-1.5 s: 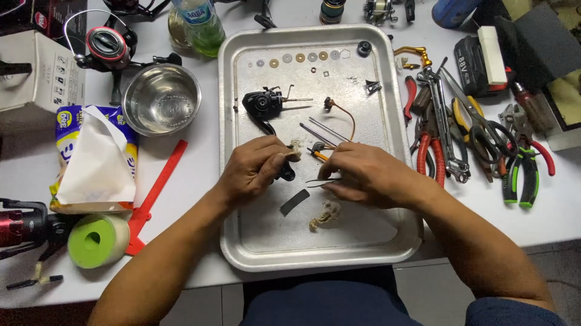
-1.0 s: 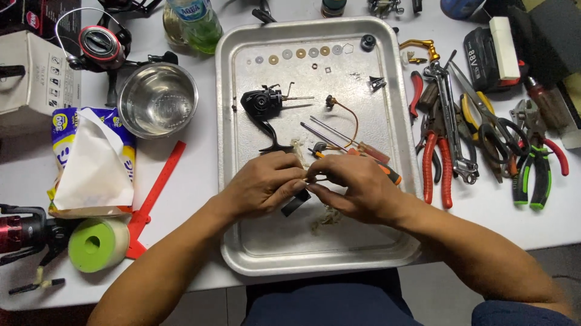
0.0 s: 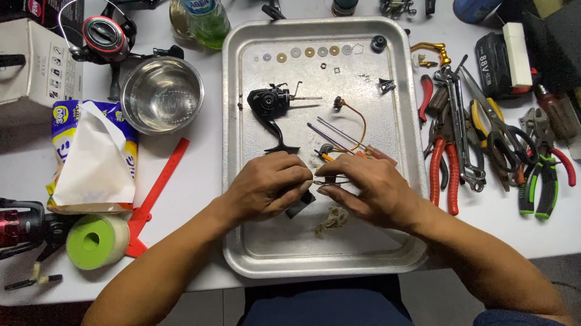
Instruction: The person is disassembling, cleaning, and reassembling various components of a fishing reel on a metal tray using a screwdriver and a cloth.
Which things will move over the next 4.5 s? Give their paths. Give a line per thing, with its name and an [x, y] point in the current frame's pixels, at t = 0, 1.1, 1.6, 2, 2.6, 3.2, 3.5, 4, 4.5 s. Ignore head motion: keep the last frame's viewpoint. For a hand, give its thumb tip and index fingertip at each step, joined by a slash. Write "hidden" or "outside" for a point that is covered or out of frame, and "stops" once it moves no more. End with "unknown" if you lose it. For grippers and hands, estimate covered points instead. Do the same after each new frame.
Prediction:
black reel rotor: [296, 192] [295, 193] [293, 187] [294, 187] [275, 167] [295, 190] [295, 190] [297, 194] [291, 192]
twisted strip of cloth: [314, 176] [321, 186] [316, 182] [316, 185] [314, 154] [323, 167] [321, 178] [329, 193] [320, 185]
left hand: [307, 187]/[316, 182] [309, 184]/[312, 183] [309, 184]/[313, 180] [310, 186]/[313, 184] [277, 152]/[288, 157] [323, 188]/[325, 166] [318, 188]/[309, 175] [323, 193]/[325, 186] [316, 183]/[313, 185]
right hand: [324, 185]/[316, 172] [328, 165]/[319, 155] [326, 179]/[326, 193] [321, 183]/[317, 185] [348, 170]/[339, 164] [335, 181]/[326, 176] [332, 191]/[326, 172] [332, 194]/[324, 187] [339, 180]/[322, 177]

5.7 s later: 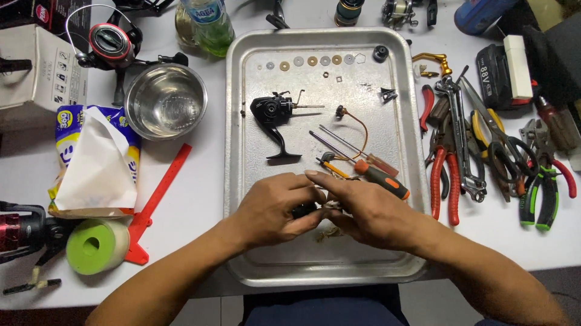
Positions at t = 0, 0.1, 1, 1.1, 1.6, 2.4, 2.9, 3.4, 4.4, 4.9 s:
black reel rotor: [302, 209] [303, 210] [300, 205] [298, 205] [298, 208] [295, 205] [302, 207] [298, 196] [299, 206] [300, 210]
twisted strip of cloth: [325, 206] [328, 208] [327, 197] [327, 197] [329, 196] [323, 189] [322, 189] [322, 189] [319, 197] [317, 202]
left hand: [329, 212]/[321, 203] [326, 212]/[320, 207] [331, 210]/[319, 195] [328, 205]/[321, 194] [326, 200]/[318, 196] [317, 190]/[320, 194] [324, 194]/[321, 195] [326, 201]/[316, 184] [320, 199]/[324, 195] [318, 195]/[318, 202]
right hand: [333, 212]/[312, 174] [328, 212]/[310, 167] [333, 193]/[326, 191] [333, 195]/[328, 194] [333, 196]/[336, 194] [332, 190]/[323, 183] [328, 197]/[320, 190] [332, 193]/[323, 188] [327, 194]/[318, 191] [326, 199]/[319, 192]

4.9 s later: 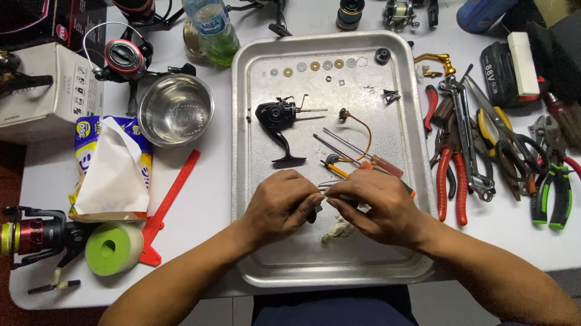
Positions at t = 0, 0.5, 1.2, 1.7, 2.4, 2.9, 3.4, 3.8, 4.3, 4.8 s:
twisted strip of cloth: [320, 202] [325, 200] [316, 218] [314, 218] hidden hidden [330, 201] [335, 208] [324, 197] [323, 200]
left hand: [321, 195]/[322, 203] [325, 203]/[325, 207] [298, 204]/[315, 171] [305, 202]/[317, 171] [300, 177]/[317, 163] [304, 182]/[319, 166] [326, 214]/[324, 176] [330, 218]/[329, 175] [327, 200]/[335, 186] [325, 199]/[329, 211]
right hand: [329, 199]/[322, 192] [329, 200]/[324, 196] [324, 213]/[320, 212] [320, 215]/[317, 216] [317, 224]/[306, 220] [311, 220]/[306, 218] [327, 203]/[320, 193] [328, 213]/[323, 208] [331, 201]/[328, 199] [332, 197]/[322, 195]

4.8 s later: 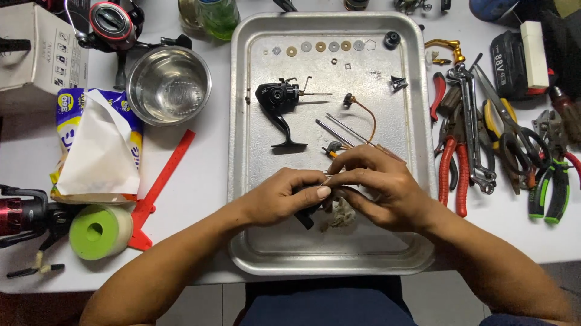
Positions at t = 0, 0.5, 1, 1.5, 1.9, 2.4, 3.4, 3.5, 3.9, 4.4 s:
black reel rotor: [308, 200] [295, 173] [289, 161] [290, 160] [291, 160] stops
twisted strip of cloth: [327, 188] [311, 165] [304, 149] [302, 148] [302, 147] [307, 150] [311, 152] [312, 153] [314, 152] [317, 154]
screwdriver with translucent red handle: [369, 143] [369, 143] [371, 144] [391, 141] [358, 162] [371, 170] stops
left hand: [329, 187]/[331, 200] [307, 158]/[322, 163] [293, 144]/[309, 148] [291, 146]/[311, 148] [293, 145]/[306, 151] [304, 152]/[313, 150] [308, 154]/[313, 151] [306, 153]/[314, 152] [314, 169]/[313, 151] [314, 165]/[313, 153]
right hand: [337, 186]/[327, 183] [378, 149]/[374, 134] [371, 147]/[375, 139] [383, 146]/[382, 138] [372, 162]/[359, 160] [368, 175]/[366, 166] [379, 173]/[367, 164] [380, 173]/[368, 164] [374, 167]/[370, 163] [374, 169]/[366, 162]

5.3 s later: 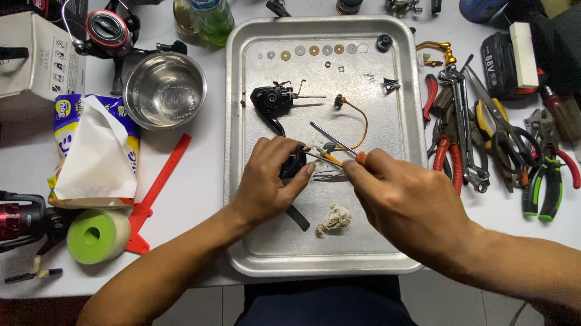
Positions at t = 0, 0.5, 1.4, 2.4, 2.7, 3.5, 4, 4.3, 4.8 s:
black reel rotor: [290, 163] [285, 159] [275, 154] [274, 156] [275, 157] [275, 156] [270, 150] [270, 153] [276, 158]
twisted strip of cloth: [311, 151] [309, 147] [295, 142] [298, 145] [300, 147] [297, 147] [293, 145] [291, 145] [298, 144]
screwdriver with translucent red handle: [348, 167] [348, 161] [336, 155] [336, 155] [335, 154] [332, 152] [332, 149] [333, 153] [325, 161]
left hand: [314, 168]/[306, 148] [304, 157]/[296, 136] [293, 154]/[281, 133] [295, 161]/[290, 152] [295, 162]/[291, 154] [293, 159]/[284, 140] [291, 154]/[289, 141] [295, 155]/[290, 143] [297, 157]/[285, 154]
right hand: [357, 172]/[352, 169] [350, 171]/[339, 165] [329, 156]/[328, 158] [345, 160]/[334, 150] [343, 162]/[330, 148] [329, 157]/[323, 150] [350, 148]/[325, 145] [338, 157]/[322, 144] [330, 164]/[329, 157]

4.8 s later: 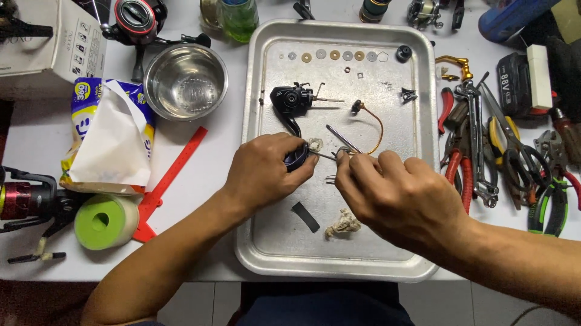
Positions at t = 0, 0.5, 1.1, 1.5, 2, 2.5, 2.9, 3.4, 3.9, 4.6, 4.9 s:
black reel rotor: [294, 157] [292, 161] [315, 197] [322, 213] [323, 218] [322, 206] [330, 208] [330, 212] [330, 212] [329, 206] [327, 195]
screwdriver with translucent red handle: [348, 163] [364, 168] hidden hidden hidden hidden hidden hidden hidden hidden hidden
crumpled cloth wad: [343, 224] [343, 224] [343, 224] [350, 220] [351, 220] [362, 206] [367, 208] [365, 211] [365, 212] [365, 209] [355, 209]
left hand: [316, 158]/[303, 154] [316, 167]/[303, 153] [331, 228]/[347, 203] [339, 242]/[356, 222] [339, 249]/[353, 226] [333, 233]/[332, 177] [335, 230]/[327, 195] [336, 232]/[331, 198] [334, 236]/[334, 203] [336, 230]/[330, 197] [336, 211]/[326, 187]
right hand: [353, 167]/[352, 159] [373, 177]/[365, 165] [344, 190]/[351, 192] [342, 194]/[347, 194] [343, 189]/[347, 195] [345, 210]/[335, 189] [350, 213]/[336, 197] [348, 217]/[335, 200] [346, 219]/[338, 204] [346, 211]/[336, 198] [344, 201]/[338, 184]

